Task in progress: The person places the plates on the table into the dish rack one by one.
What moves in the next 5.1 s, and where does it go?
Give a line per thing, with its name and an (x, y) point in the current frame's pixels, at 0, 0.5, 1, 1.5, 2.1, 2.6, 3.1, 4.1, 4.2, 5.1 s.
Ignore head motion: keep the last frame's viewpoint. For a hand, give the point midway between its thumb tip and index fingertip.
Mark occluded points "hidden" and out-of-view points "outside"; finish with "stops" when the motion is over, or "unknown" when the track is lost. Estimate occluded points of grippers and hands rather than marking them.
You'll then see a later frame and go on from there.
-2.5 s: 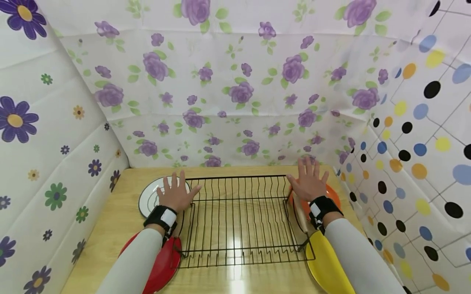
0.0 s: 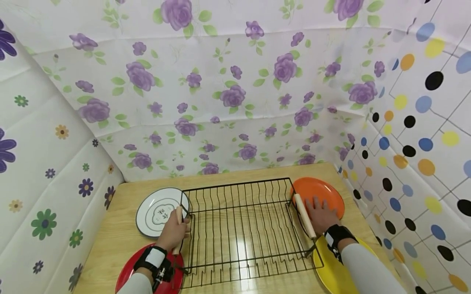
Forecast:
orange plate: (317, 199) (318, 196) (323, 175) (299, 166) (266, 172) (252, 181) (245, 186) (234, 200) (234, 200) (227, 201)
left hand: (181, 213) (180, 212) (180, 212) (180, 212) (180, 211) (181, 211) (181, 210) (207, 190) (207, 191) (199, 196)
right hand: (303, 207) (304, 203) (308, 189) (290, 181) (263, 186) (250, 194) (245, 200) (235, 215) (235, 215) (237, 192)

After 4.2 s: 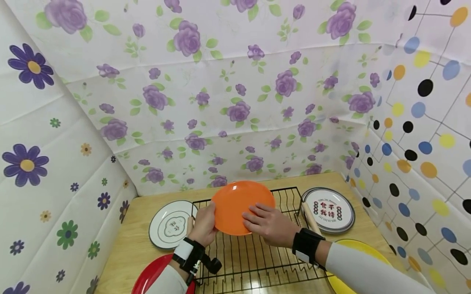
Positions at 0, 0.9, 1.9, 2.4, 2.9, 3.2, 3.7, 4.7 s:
orange plate: (243, 208) (236, 210) (240, 214) (245, 208) (277, 200) (286, 196) (296, 201) (296, 220)
left hand: (216, 201) (209, 206) (213, 208) (208, 207) (190, 218) (192, 222) (188, 225) (188, 225)
right hand: (245, 223) (246, 200) (254, 200) (262, 195) (285, 183) (290, 180) (296, 177) (288, 193)

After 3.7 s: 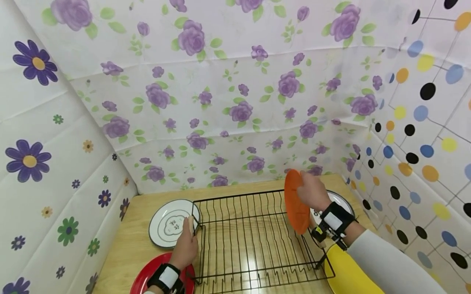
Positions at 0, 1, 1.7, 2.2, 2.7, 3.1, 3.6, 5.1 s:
orange plate: (297, 202) (296, 221) (293, 228) (289, 233) stops
right hand: (297, 178) (289, 194) (281, 200) (275, 205) (267, 209) (270, 193) (298, 183) (316, 224)

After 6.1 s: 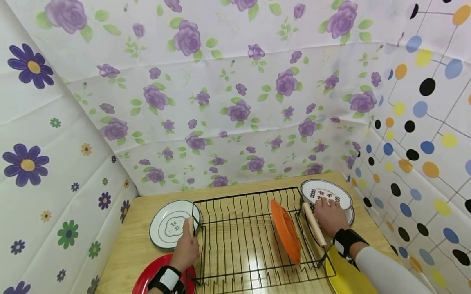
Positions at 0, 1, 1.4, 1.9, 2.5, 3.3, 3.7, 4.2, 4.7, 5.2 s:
white plate with red characters: (325, 195) (290, 175) (268, 180) (246, 195) (238, 208) (234, 217) (232, 221) (229, 220) (230, 219) (234, 218)
left hand: (189, 225) (189, 225) (189, 225) (190, 224) (189, 223) (204, 208) (208, 211) (205, 209) (205, 208) (209, 207)
right hand: (314, 206) (288, 187) (270, 191) (252, 204) (247, 217) (243, 225) (242, 230) (238, 222) (248, 193) (250, 198)

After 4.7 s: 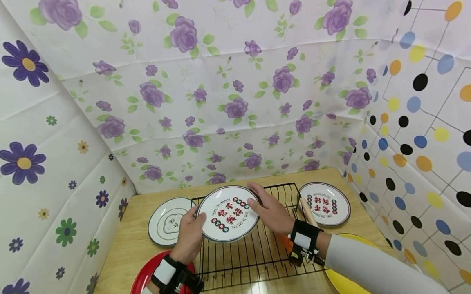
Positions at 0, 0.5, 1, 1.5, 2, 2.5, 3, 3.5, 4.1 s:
white plate with red characters: (228, 214) (232, 213) (239, 208) (251, 213) (260, 219) hidden hidden hidden (272, 233)
left hand: (203, 205) (208, 203) (204, 206) (186, 218) (192, 223) stops
right hand: (246, 189) (248, 194) (252, 187) (251, 191) (250, 197) (254, 193) (254, 199) (255, 204) (254, 208)

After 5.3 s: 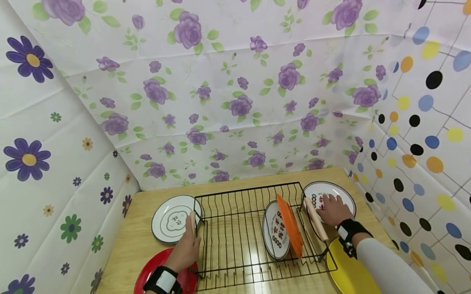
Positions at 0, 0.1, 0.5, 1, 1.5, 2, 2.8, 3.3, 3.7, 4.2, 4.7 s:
white plate with red characters: (329, 203) (329, 203) (329, 204) (330, 201) (329, 197) (326, 176) (271, 171) (245, 194) (240, 202) (231, 214) (228, 214)
left hand: (193, 222) (193, 222) (193, 222) (194, 223) (194, 222) (194, 222) (194, 222) (194, 220) (187, 204) (204, 204) (199, 206)
right hand: (316, 202) (316, 205) (316, 215) (316, 215) (317, 208) (318, 189) (279, 184) (258, 204) (253, 211) (244, 224) (240, 218)

